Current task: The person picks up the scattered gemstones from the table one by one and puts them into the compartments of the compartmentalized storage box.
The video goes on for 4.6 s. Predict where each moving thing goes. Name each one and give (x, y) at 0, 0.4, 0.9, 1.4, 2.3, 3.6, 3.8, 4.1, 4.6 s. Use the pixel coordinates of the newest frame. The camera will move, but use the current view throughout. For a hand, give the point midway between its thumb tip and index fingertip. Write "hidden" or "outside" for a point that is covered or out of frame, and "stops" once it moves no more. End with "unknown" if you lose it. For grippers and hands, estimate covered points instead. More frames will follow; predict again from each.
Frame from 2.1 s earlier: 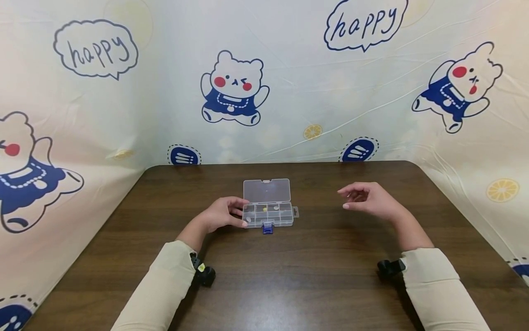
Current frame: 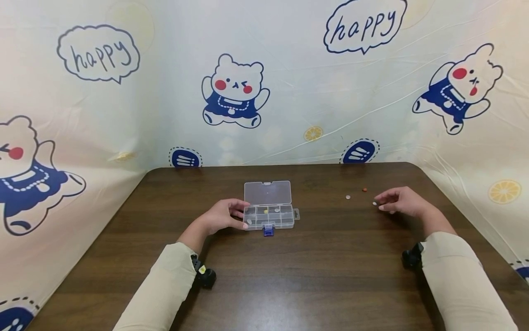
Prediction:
white gemstone: (374, 203) (374, 203) (374, 204) (374, 204) (359, 198) (330, 198) (326, 196) (321, 196) (309, 199)
right hand: (371, 205) (368, 206) (367, 206) (366, 203) (352, 199) (324, 200) (320, 199) (314, 198) (301, 200)

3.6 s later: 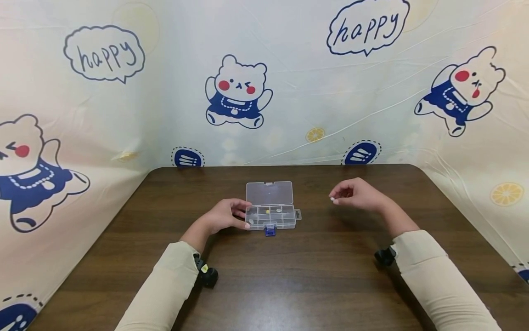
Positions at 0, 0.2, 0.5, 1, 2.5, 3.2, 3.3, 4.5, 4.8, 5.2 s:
white gemstone: (332, 199) (328, 197) (323, 196) (311, 199) (275, 199) (263, 209) (263, 210) (262, 224) stops
right hand: (326, 201) (322, 200) (316, 198) (303, 201) (268, 200) (256, 211) (256, 212) (258, 213) (260, 209) (263, 206)

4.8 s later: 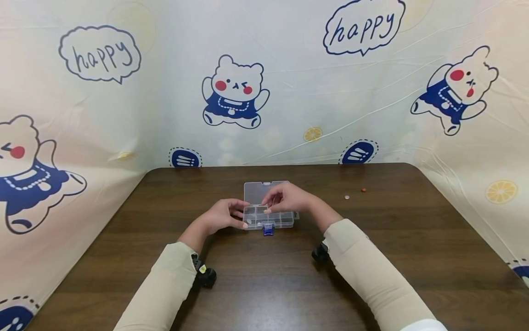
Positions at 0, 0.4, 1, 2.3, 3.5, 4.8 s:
right hand: (258, 209) (261, 206) (272, 203) (300, 198) (324, 195) (344, 196)

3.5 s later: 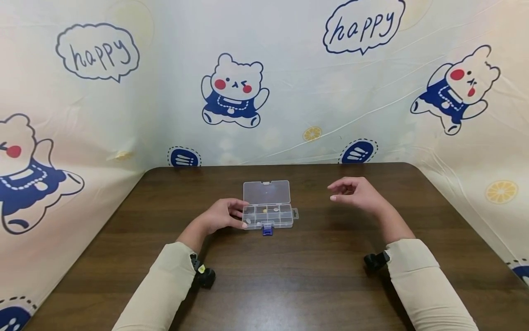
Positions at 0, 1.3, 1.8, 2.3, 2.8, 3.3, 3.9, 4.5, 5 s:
pale pink gemstone: (347, 197) (347, 197) (347, 197) (347, 197) (347, 197) (347, 199) (343, 197) (337, 198) (331, 200)
right hand: (324, 195) (343, 196) (342, 198) (340, 198) (340, 199) (340, 200) (336, 199) (331, 200) (324, 201)

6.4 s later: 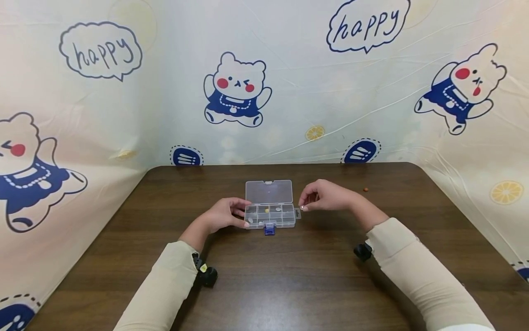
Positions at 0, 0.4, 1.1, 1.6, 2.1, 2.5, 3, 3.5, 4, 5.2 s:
pale pink gemstone: (302, 208) (288, 210) (278, 214) (276, 214) hidden hidden hidden hidden hidden hidden
right hand: (294, 209) (281, 212) (271, 216) (269, 216) (273, 208) (279, 201) (290, 196) (298, 195) (309, 194) (344, 189)

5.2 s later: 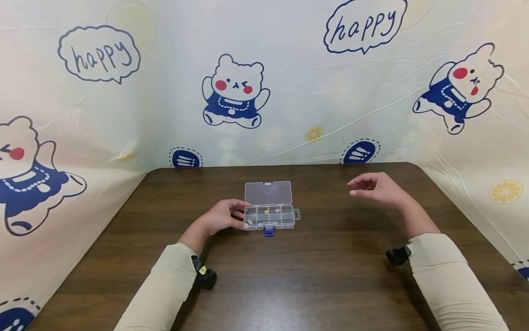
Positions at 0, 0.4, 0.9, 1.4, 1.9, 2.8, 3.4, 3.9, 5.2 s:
red-orange gemstone: (364, 190) (364, 190) (364, 190) (364, 190) (364, 190) (364, 190) (363, 189) (356, 188) (334, 194)
right hand: (343, 190) (351, 186) (359, 190) (359, 190) (360, 193) (357, 194) (356, 191) (350, 189) (328, 196)

